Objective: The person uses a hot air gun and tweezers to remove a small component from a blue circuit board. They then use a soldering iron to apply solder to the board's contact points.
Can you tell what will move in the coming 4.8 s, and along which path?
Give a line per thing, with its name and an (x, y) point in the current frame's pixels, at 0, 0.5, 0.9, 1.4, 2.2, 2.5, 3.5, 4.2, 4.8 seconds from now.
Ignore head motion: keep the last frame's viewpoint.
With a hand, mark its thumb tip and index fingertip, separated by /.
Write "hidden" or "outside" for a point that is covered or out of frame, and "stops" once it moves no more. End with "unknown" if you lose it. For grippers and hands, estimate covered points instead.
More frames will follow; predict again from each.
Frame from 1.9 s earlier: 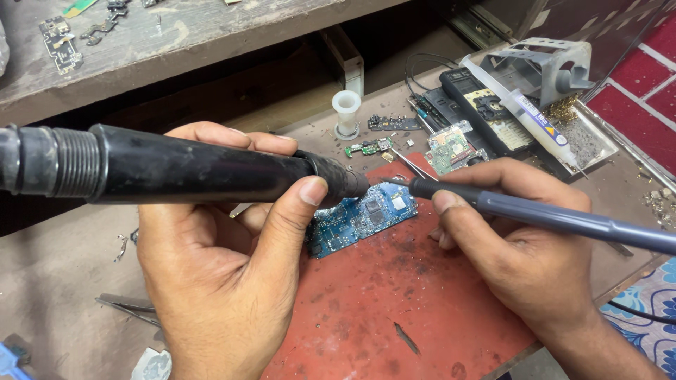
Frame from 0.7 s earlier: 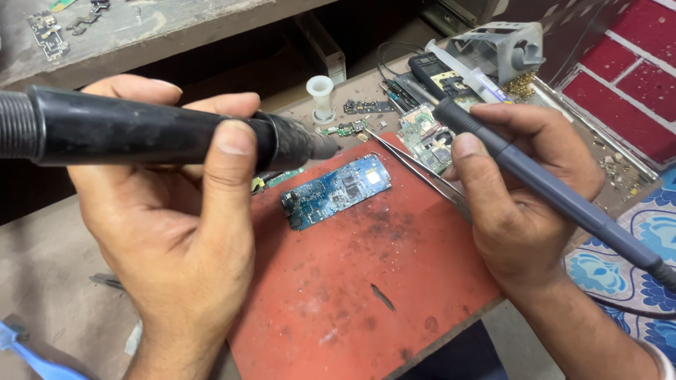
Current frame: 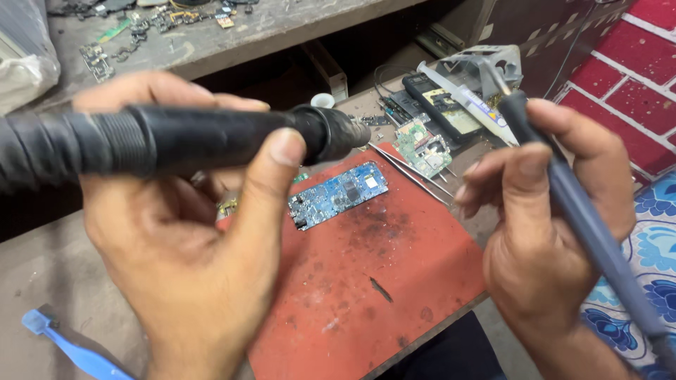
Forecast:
black hot air gun: (227, 137) (377, 213) (398, 193) (378, 143) (31, 92) (84, 93) hidden hidden hidden
blue-grey soldering iron: (570, 201) (519, 234) (528, 225) (497, 210) hidden hidden (535, 170) (492, 181) (566, 146)
left hand: (280, 136)/(200, 117) (409, 239)/(335, 227) (451, 276)/(400, 218) (364, 250)/(336, 141) (45, 134)/outside (84, 128)/(64, 84) (16, 136)/outside (44, 127)/(8, 109) (162, 92)/(124, 65)
right hand: (526, 151)/(524, 121) (424, 218)/(468, 183) (434, 197)/(479, 165) (400, 170)/(448, 143) (545, 239)/(543, 246) (549, 257)/(553, 265) (542, 161)/(492, 121) (522, 167)/(477, 142) (541, 144)/(533, 141)

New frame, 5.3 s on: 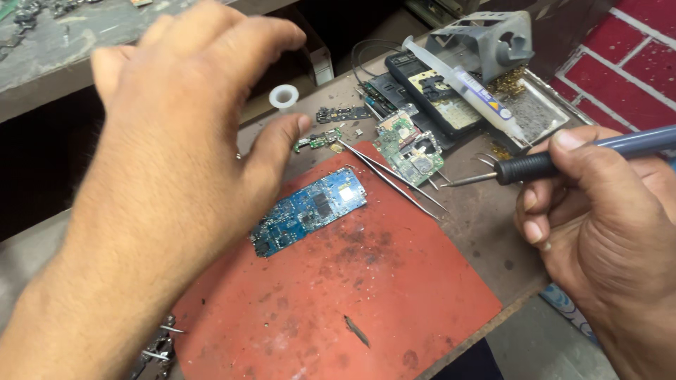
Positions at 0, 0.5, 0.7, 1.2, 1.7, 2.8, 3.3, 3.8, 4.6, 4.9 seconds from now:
blue-grey soldering iron: (623, 146) (641, 158) (654, 159) (657, 161) (648, 162) (652, 161) (659, 161) (656, 161) (662, 162) (663, 162)
blue circuit board: (308, 211) (308, 211) (308, 211) (308, 211) (326, 203) (332, 225) (326, 220) (323, 224) (326, 215) (327, 217)
left hand: (294, 127)/(293, 46) (350, 160)/(380, 131) (374, 187)/(411, 163) (334, 179)/(336, 158) (320, 234)/(301, 196) (324, 251)/(315, 198) (341, 241)/(310, 198) (349, 235)/(302, 180) (330, 245)/(306, 184) (329, 240)/(308, 185)
right hand: (571, 141)/(554, 158) (597, 138)/(586, 159) (606, 139)/(590, 159) (610, 144)/(592, 161) (603, 145)/(587, 163) (605, 143)/(588, 160) (607, 143)/(589, 160) (604, 143)/(587, 159) (609, 144)/(592, 157) (609, 145)/(594, 151)

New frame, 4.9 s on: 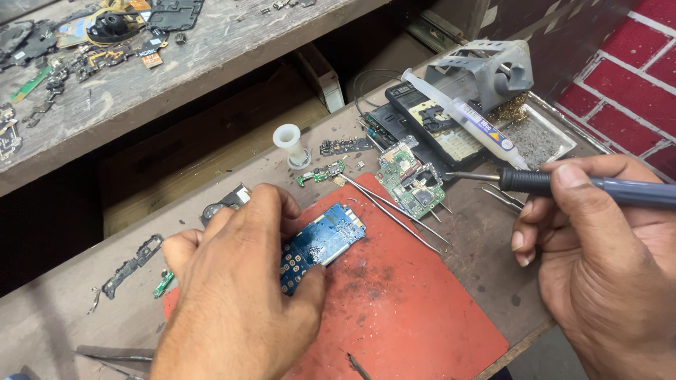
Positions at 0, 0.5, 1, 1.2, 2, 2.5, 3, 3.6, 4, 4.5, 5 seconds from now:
blue-grey soldering iron: (623, 191) (630, 192) (618, 191) (612, 192) (605, 193) (605, 191) (615, 192) (614, 192) (613, 191) (613, 193) (623, 194)
small round black speaker: (212, 212) (212, 212) (212, 212) (212, 212) (208, 218) (200, 212) (284, 201) (267, 206) stops
small silver LCD screen with orange ribbon: (232, 202) (232, 202) (232, 202) (232, 202) (232, 202) (232, 202) (232, 202) (232, 202) (215, 211) (186, 184) (200, 196)
left hand: (313, 276)/(290, 224) (322, 267)/(298, 218) (208, 172)/(205, 161) (166, 161)/(166, 151) (209, 229)/(194, 213) (186, 214)/(191, 201) (266, 204)/(275, 191) (218, 191)/(222, 177) (222, 222)/(202, 201) (207, 194)/(195, 175) (240, 197)/(226, 180)
right hand: (572, 175)/(560, 180) (583, 173)/(565, 172) (572, 173)/(560, 167) (568, 172)/(558, 173) (560, 174)/(546, 166) (561, 173)/(548, 166) (565, 174)/(552, 164) (567, 173)/(552, 164) (566, 172)/(549, 164) (563, 171)/(551, 163) (572, 168)/(551, 152)

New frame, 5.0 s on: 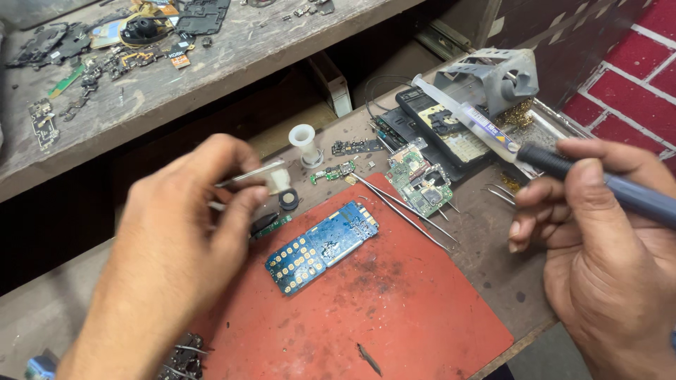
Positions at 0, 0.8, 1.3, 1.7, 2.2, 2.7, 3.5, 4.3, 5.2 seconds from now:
blue-grey soldering iron: (628, 193) (498, 214) (461, 219) (424, 230) (403, 256) (402, 262) (399, 264) (397, 262) (530, 232)
small silver LCD screen with orange ribbon: (251, 175) (383, 215) (354, 245) (292, 268) (294, 257) (291, 256) (289, 258) (292, 257) (294, 257)
left hand: (263, 189)/(251, 172) (188, 222)/(195, 203) (344, 263)/(351, 203) (304, 280)/(305, 237) (303, 287)/(309, 254) (290, 291)/(315, 257) (295, 293)/(313, 258) (298, 299)/(315, 257) (304, 292)/(319, 257)
right hand: (580, 168)/(560, 153) (406, 202)/(417, 151) (370, 212)/(375, 156) (365, 234)/(354, 179) (354, 261)/(336, 211) (346, 269)/(342, 217) (351, 262)/(339, 215) (349, 262)/(336, 214) (508, 214)/(450, 227)

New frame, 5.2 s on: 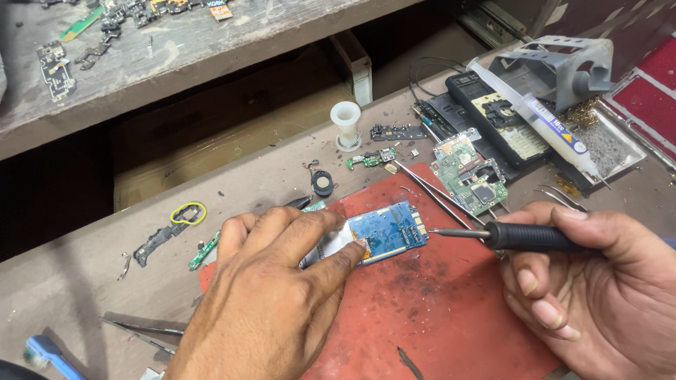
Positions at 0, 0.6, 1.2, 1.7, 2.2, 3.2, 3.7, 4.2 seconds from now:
blue-grey soldering iron: (613, 243) (556, 262) (531, 271) (527, 274) (526, 273) (529, 274) (547, 262) (607, 248)
left hand: (339, 283)/(357, 247) (339, 280)/(358, 247) (339, 285)/(356, 246) (338, 286)/(354, 246) (337, 284)/(354, 247) (334, 287)/(355, 247) (333, 284)/(358, 245) (342, 284)/(347, 220)
right hand: (582, 220)/(513, 228) (467, 259)/(451, 230) (436, 269)/(431, 242) (434, 273)/(425, 247) (434, 271)/(428, 246) (435, 272)/(432, 246) (451, 260)/(445, 236) (541, 229)/(520, 205)

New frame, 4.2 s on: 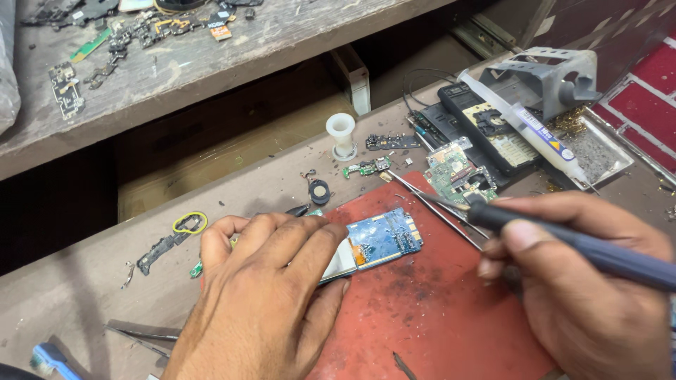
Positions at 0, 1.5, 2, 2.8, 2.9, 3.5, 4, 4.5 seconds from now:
blue-grey soldering iron: (591, 250) (569, 243) (530, 257) (510, 268) (509, 270) (508, 277) (513, 281) (516, 284)
small silver LCD screen with orange ribbon: (335, 259) (336, 241) stops
black tweezers: (146, 334) (239, 178) (293, 213) (298, 226) (298, 225) (293, 219) (289, 215) (293, 213)
left hand: (338, 289)/(341, 227) (288, 217)/(271, 183) (335, 239)/(301, 219) (343, 244)/(307, 229) (341, 245)/(307, 229) (338, 244)/(306, 228) (337, 243)/(310, 237) (337, 245)/(309, 244)
right hand: (529, 233)/(509, 210) (489, 238)/(468, 217) (433, 252)/(434, 227) (420, 267)/(419, 236) (417, 270)/(417, 240) (414, 269)/(414, 245) (415, 272)/(414, 251) (418, 275)/(413, 255)

